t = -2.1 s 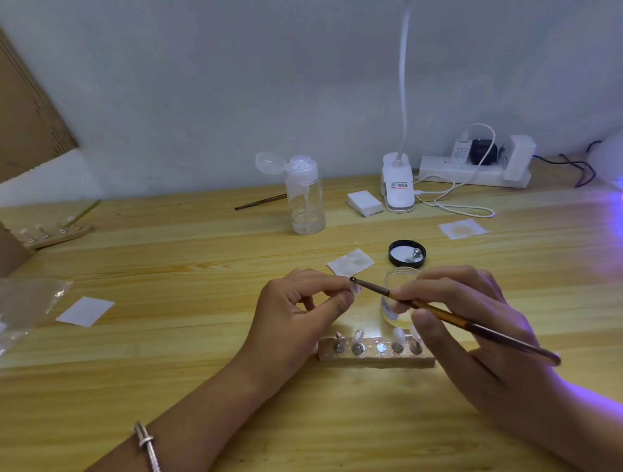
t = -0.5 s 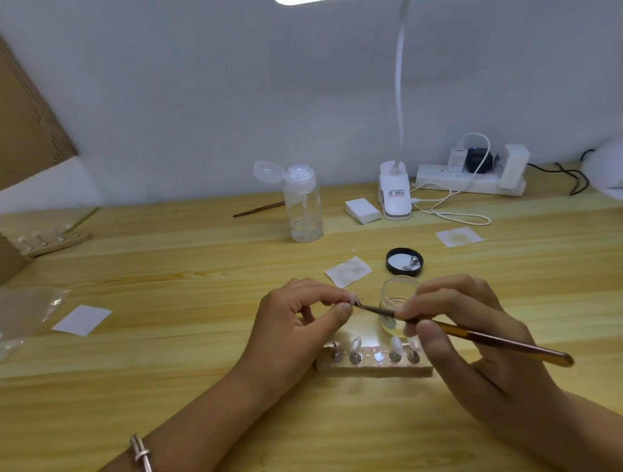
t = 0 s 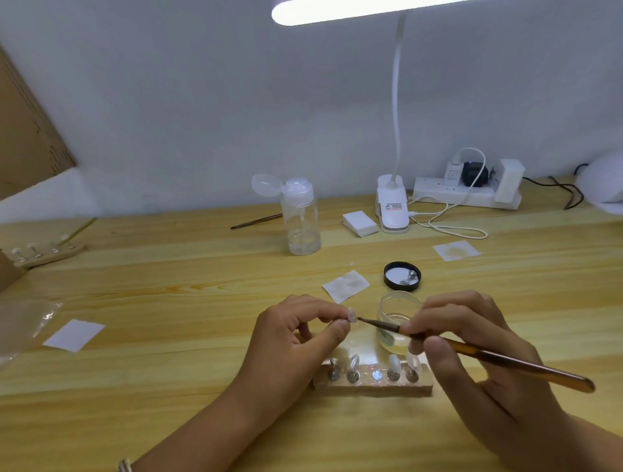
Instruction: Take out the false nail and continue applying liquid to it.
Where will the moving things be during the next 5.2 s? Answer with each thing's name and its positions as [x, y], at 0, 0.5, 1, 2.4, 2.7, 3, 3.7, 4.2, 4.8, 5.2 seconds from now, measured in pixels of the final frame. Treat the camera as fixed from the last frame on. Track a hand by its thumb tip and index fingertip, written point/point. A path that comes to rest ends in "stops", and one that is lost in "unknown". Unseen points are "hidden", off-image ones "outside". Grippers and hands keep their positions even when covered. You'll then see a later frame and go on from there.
amber-handled nail brush: [476, 352] [468, 352] [461, 346] [462, 338] [474, 337] [464, 348] [462, 356] [465, 353] [507, 301] [465, 303]
left hand: [348, 323]/[358, 311] [349, 325]/[359, 322] [352, 325]/[358, 317] [353, 323]/[358, 317] [351, 323]/[358, 317] [352, 324]/[357, 318] [351, 323]/[357, 314] [352, 325]/[357, 316] [350, 328]/[355, 325] [347, 328]/[355, 327]
right hand: [426, 334]/[405, 331] [422, 336]/[401, 334] [416, 331]/[396, 322] [423, 325]/[402, 322] [432, 319]/[408, 320] [427, 327]/[399, 326] [421, 333]/[396, 328] [423, 332]/[398, 326] [464, 289]/[441, 291] [439, 299]/[425, 309]

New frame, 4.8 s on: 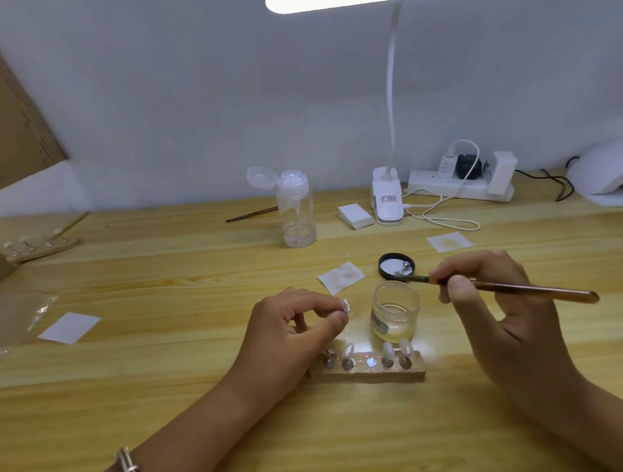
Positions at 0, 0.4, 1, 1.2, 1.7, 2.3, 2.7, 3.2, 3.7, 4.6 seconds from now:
amber-handled nail brush: [496, 287] [457, 290] [446, 293] [484, 289] [508, 296] [491, 321] [457, 330] [460, 334] [454, 336] [455, 332]
right hand: [456, 277]/[433, 279] [432, 287]/[418, 297] [423, 293]/[412, 302] [448, 284]/[435, 296] [465, 286]/[450, 302] [445, 303]/[429, 308] [418, 313]/[404, 315] [417, 321]/[402, 323] [415, 325]/[399, 322] [421, 313]/[403, 315]

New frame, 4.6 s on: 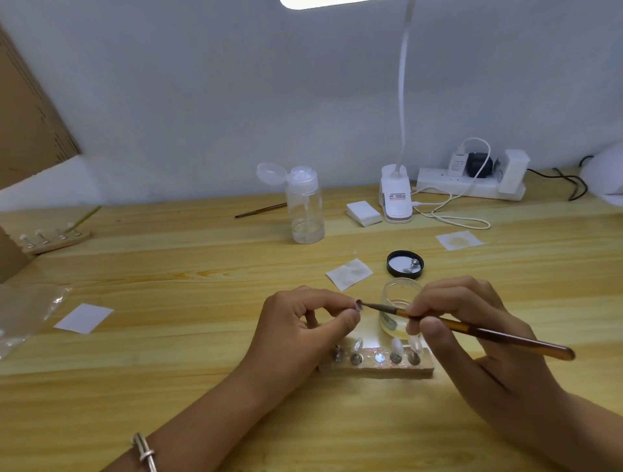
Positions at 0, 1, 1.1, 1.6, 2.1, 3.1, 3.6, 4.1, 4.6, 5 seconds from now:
amber-handled nail brush: [466, 329] [474, 331] [477, 325] [503, 308] [496, 295] [473, 290] [457, 292] [474, 291] [519, 340] [500, 340]
pearly false nail on metal stand: [358, 306] [358, 302] [358, 302] [358, 300] [388, 351] [381, 346] stops
pearly false nail on metal stand: [397, 348] [397, 348] [397, 348] [397, 348] [397, 348] [397, 348] [396, 346] [400, 355] [368, 306] [369, 304]
left hand: [357, 314]/[363, 307] [358, 311]/[364, 304] [359, 310]/[363, 308] [360, 312]/[364, 311] [389, 360]/[394, 340] [398, 365]/[398, 344] [404, 354]/[401, 344] [400, 345]/[400, 343] [372, 313]/[373, 313] [363, 312]/[372, 310]
right hand: [432, 309]/[413, 311] [437, 311]/[416, 308] [440, 304]/[419, 305] [467, 291]/[441, 288] [460, 282]/[440, 283] [448, 281]/[433, 293] [429, 287]/[421, 296] [447, 282]/[433, 290] [470, 308]/[442, 297] [457, 305]/[424, 303]

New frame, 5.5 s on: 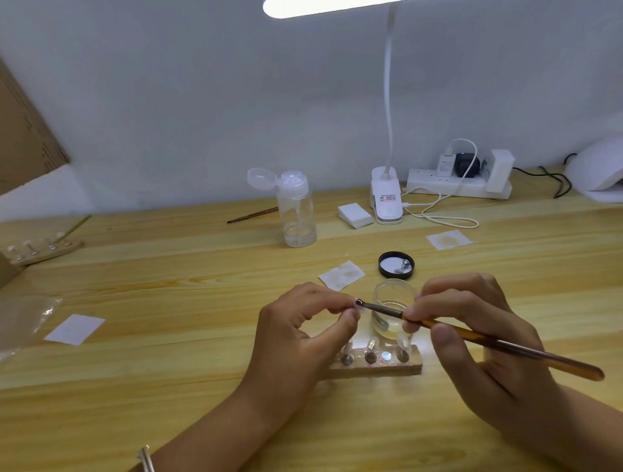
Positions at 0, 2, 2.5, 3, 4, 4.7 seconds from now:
amber-handled nail brush: [480, 338] [493, 339] [482, 326] [478, 322] [456, 282] [447, 285]
right hand: [435, 307]/[408, 307] [445, 309]/[416, 315] [447, 300]/[413, 299] [445, 296]/[412, 296] [430, 275]/[424, 285] [421, 281]/[416, 286]

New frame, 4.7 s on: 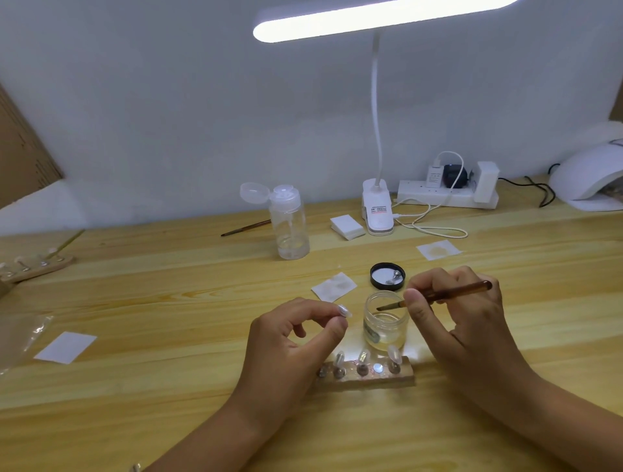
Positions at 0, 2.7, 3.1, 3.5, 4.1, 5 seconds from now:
amber-handled nail brush: [434, 297] [455, 347] [473, 349] [476, 350] [453, 346] [454, 343]
right hand: [409, 293]/[405, 298] [408, 325]/[390, 328] [421, 326]/[403, 330] [424, 325]/[407, 331] [409, 325]/[392, 326] [418, 316]/[393, 318]

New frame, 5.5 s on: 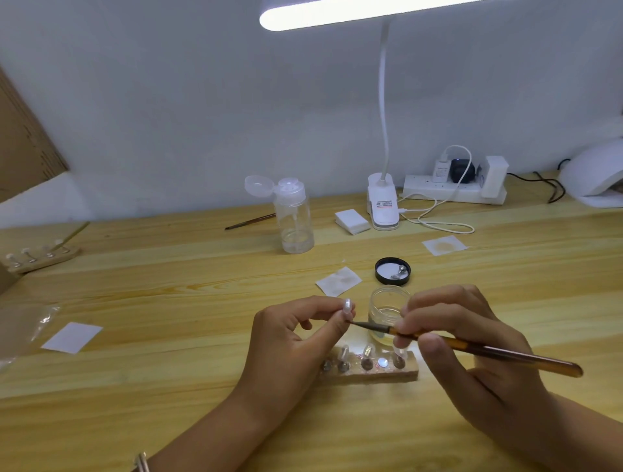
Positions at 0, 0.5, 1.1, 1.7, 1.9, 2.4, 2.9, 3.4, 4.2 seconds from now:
amber-handled nail brush: [465, 346] [470, 341] [454, 334] [471, 335] [466, 339] [478, 340] [470, 334] [464, 340] [457, 340]

